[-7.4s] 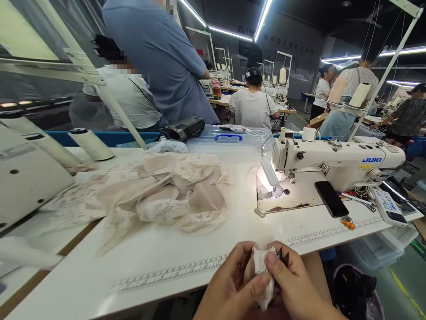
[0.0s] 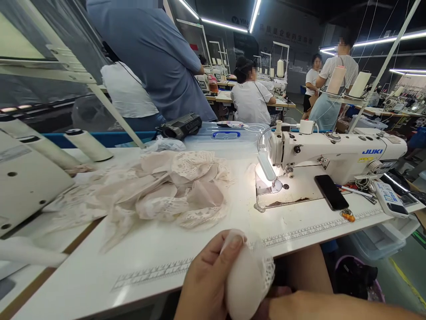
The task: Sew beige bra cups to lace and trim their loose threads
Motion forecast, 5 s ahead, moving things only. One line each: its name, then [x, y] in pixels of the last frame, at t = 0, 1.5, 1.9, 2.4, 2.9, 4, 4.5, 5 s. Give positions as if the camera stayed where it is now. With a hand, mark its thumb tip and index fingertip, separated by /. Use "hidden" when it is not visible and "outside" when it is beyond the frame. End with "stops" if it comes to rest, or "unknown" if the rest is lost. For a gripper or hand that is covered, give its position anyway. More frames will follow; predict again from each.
beige bra cup with lace: [247, 279] [261, 287] [260, 286] [255, 286] [266, 295] hidden [252, 295] [253, 296]
metal thread snips: hidden [301, 241] [293, 256] [283, 264] [291, 257] [270, 261] [264, 263] [279, 267]
left hand: [250, 240]/[246, 250] [272, 262]/[266, 269] [269, 258]/[263, 262] [266, 265]/[258, 245] [265, 262]/[260, 278] unknown
right hand: outside [289, 237]/[291, 246] [280, 248]/[281, 239] [272, 270]/[275, 248] [272, 257]/[275, 267] [278, 269]/[268, 260] [275, 272]/[264, 263] [274, 270]/[269, 265]

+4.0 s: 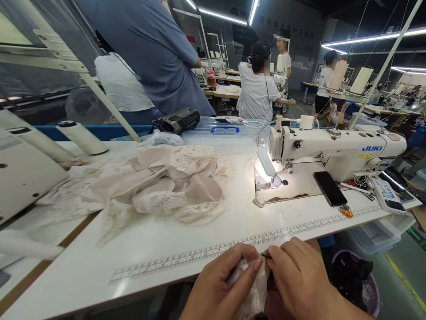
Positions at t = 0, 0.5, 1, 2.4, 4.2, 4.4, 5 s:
beige bra cup with lace: hidden [250, 288] [252, 289] [250, 282] [258, 281] [256, 278] [245, 274]
metal thread snips: [268, 255] [263, 257] [278, 260] [265, 253] hidden hidden [298, 210]
right hand: [277, 263]/[266, 254] [274, 266]/[263, 257] [272, 264]/[267, 259] [272, 262]/[262, 257] [271, 252]/[266, 256] [277, 235]/[278, 248] [292, 217]/[292, 211]

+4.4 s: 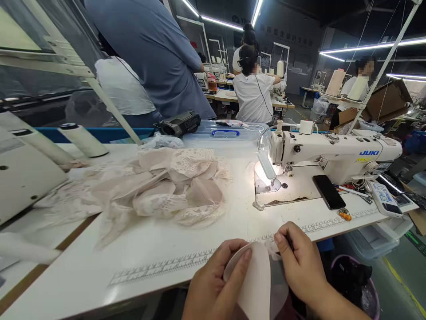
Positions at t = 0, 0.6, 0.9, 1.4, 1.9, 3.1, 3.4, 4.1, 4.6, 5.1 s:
beige bra cup with lace: [256, 281] [245, 276] [249, 278] [252, 265] [249, 268] [253, 275] [251, 272] [256, 281] [249, 281] [265, 280]
metal thread snips: hidden [298, 213] [298, 199] stops
left hand: [252, 249]/[252, 256] [243, 238]/[237, 243] [246, 237]/[250, 233] [262, 251]/[259, 248] [260, 250]/[256, 243] [271, 261]/[266, 258] [270, 260]/[261, 258] [271, 258]/[263, 264] [252, 242]/[247, 252] [267, 252]/[259, 273]
right hand: [277, 237]/[278, 251] [292, 220]/[292, 214] [268, 274]/[259, 275] [261, 270]/[265, 246] [274, 259]/[272, 260] [284, 248]/[282, 259] [270, 272]/[275, 262] [280, 265]/[282, 276] [272, 283]/[275, 288] [263, 253]/[265, 253]

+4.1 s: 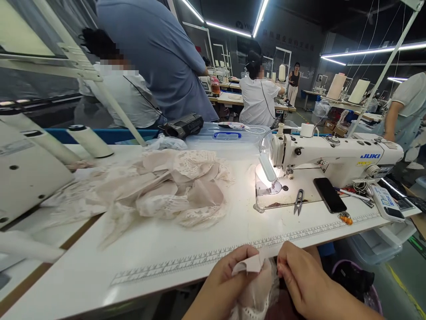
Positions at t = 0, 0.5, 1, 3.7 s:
beige bra cup with lace: [256, 284] [248, 284] [264, 284] outside
left hand: [271, 261]/[263, 267] [252, 245]/[247, 254] [266, 255]/[259, 276] unknown
right hand: [279, 269]/[281, 280] [272, 287]/[275, 292] [263, 256]/[265, 256] outside/[280, 313]

